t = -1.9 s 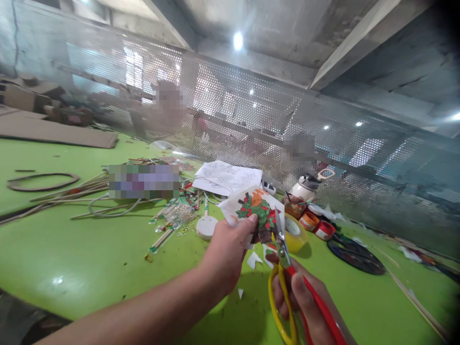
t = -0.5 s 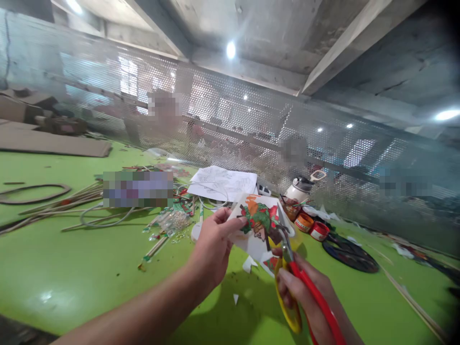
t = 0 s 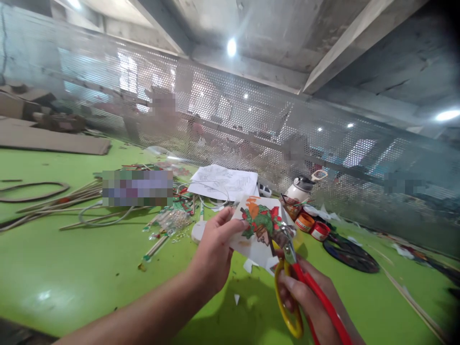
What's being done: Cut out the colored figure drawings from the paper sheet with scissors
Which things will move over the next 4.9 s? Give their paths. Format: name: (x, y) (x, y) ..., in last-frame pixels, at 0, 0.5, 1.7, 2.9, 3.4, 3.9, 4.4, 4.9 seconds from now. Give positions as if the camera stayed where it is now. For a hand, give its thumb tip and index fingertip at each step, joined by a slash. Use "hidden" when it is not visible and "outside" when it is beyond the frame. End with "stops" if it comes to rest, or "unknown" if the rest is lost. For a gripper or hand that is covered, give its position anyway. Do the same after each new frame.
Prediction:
scissors with red and yellow handles: (293, 266) (293, 267) (292, 270) (285, 279) (284, 280) (286, 276) stops
paper with colored figure drawing: (259, 225) (260, 226) (256, 221) (249, 215) (248, 215) (249, 213) stops
left hand: (250, 225)/(248, 217) (250, 226)/(250, 216) (249, 214)/(240, 210) (244, 203)/(233, 197) (244, 203)/(233, 197) (258, 223)/(255, 208) (265, 230)/(258, 212) (264, 228)/(256, 211)
right hand: (278, 270)/(274, 255) (283, 276)/(283, 282) (282, 279)/(270, 263) (276, 290)/(264, 274) (275, 291)/(264, 274) (276, 286)/(265, 270) (276, 284)/(265, 266) (277, 287)/(265, 270)

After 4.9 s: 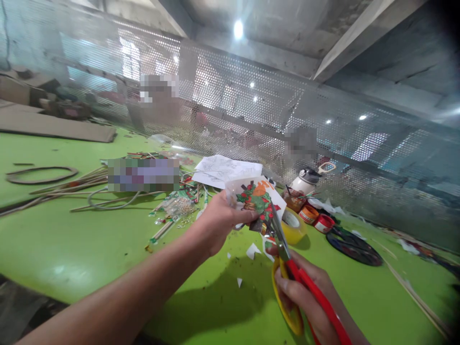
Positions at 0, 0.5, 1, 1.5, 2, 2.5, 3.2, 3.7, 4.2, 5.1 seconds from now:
scissors with red and yellow handles: (288, 264) (288, 265) (286, 267) (286, 268) (284, 268) (283, 270) (291, 255) (294, 256) (294, 259) (296, 266)
paper with colored figure drawing: (257, 200) (257, 198) (257, 198) (257, 198) (257, 199) (256, 199) (263, 199) (261, 211) (263, 223) (266, 227)
left hand: (269, 216)/(261, 199) (261, 213)/(253, 188) (260, 206)/(239, 175) (260, 204)/(244, 177) (258, 202)/(246, 181) (254, 201)/(250, 189) (247, 193)/(247, 188) (245, 211)/(247, 204) (268, 216)/(266, 221) (272, 219)/(270, 224)
right hand: (279, 272)/(267, 257) (278, 272)/(267, 256) (277, 275)/(265, 261) (275, 277)/(265, 263) (274, 278)/(265, 262) (276, 283)/(262, 262) (282, 260)/(271, 245) (286, 262)/(274, 248) (282, 265)/(285, 273) (284, 271)/(286, 286)

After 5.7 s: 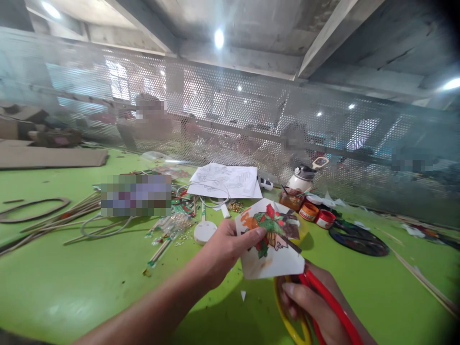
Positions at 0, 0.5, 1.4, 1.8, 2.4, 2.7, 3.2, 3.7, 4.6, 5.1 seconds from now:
scissors with red and yellow handles: (302, 277) (302, 278) (303, 279) (302, 279) (301, 273) (301, 272) (294, 269) stops
left hand: (269, 230)/(275, 239) (272, 231)/(278, 243) (276, 233)/(278, 245) (273, 232)/(277, 244) (270, 231)/(271, 237) (268, 231)/(268, 239) (266, 231)/(263, 236) (268, 232)/(263, 227) (268, 234)/(264, 227) (266, 232)/(262, 223)
right hand: (283, 278)/(286, 294) (281, 281)/(286, 302) (278, 280)/(269, 271) (278, 277)/(271, 270) (282, 279)/(287, 297) (283, 278)/(286, 297) (282, 279)/(285, 294) (282, 278)/(282, 283) (282, 277)/(282, 285) (284, 276)/(284, 280)

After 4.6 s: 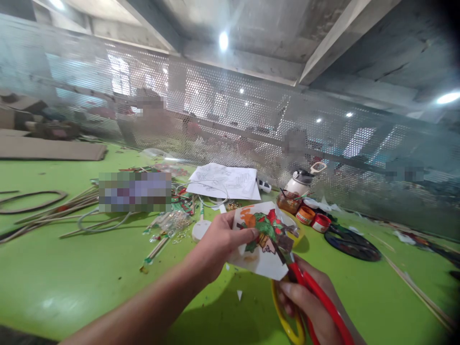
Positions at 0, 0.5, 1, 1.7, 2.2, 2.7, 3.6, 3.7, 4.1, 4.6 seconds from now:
left hand: (267, 234)/(263, 227) (266, 232)/(261, 223) (266, 236)/(262, 226) (267, 237)/(261, 228) (266, 236)/(261, 229) (269, 237)/(264, 228) (272, 239)/(267, 234) (274, 239)/(269, 237) (276, 239)/(272, 237) (272, 239)/(270, 236)
right hand: (280, 277)/(279, 285) (281, 276)/(281, 281) (280, 274)/(277, 275) (282, 277)/(277, 274) (282, 277)/(281, 281) (281, 275)/(281, 278) (276, 271)/(268, 255) (274, 268)/(267, 255) (280, 271)/(273, 263) (282, 267)/(281, 276)

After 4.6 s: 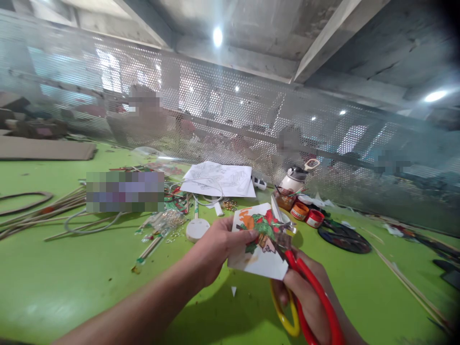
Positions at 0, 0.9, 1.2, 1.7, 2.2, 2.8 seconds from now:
scissors with red and yellow handles: (289, 259) (301, 236) (323, 233) (335, 231) (324, 236) (276, 258)
paper with colored figure drawing: (259, 237) (263, 257) (278, 234) (288, 228) (280, 232) (233, 205)
left hand: (264, 235)/(263, 232) (249, 210)/(253, 218) (273, 239)/(290, 246) (298, 254)/(293, 239) (291, 248)/(286, 238) (240, 216)/(235, 211)
right hand: (275, 262)/(274, 271) (284, 255)/(283, 226) (299, 238)/(305, 218) (311, 233)/(317, 217) (302, 234)/(307, 221) (267, 267)/(259, 250)

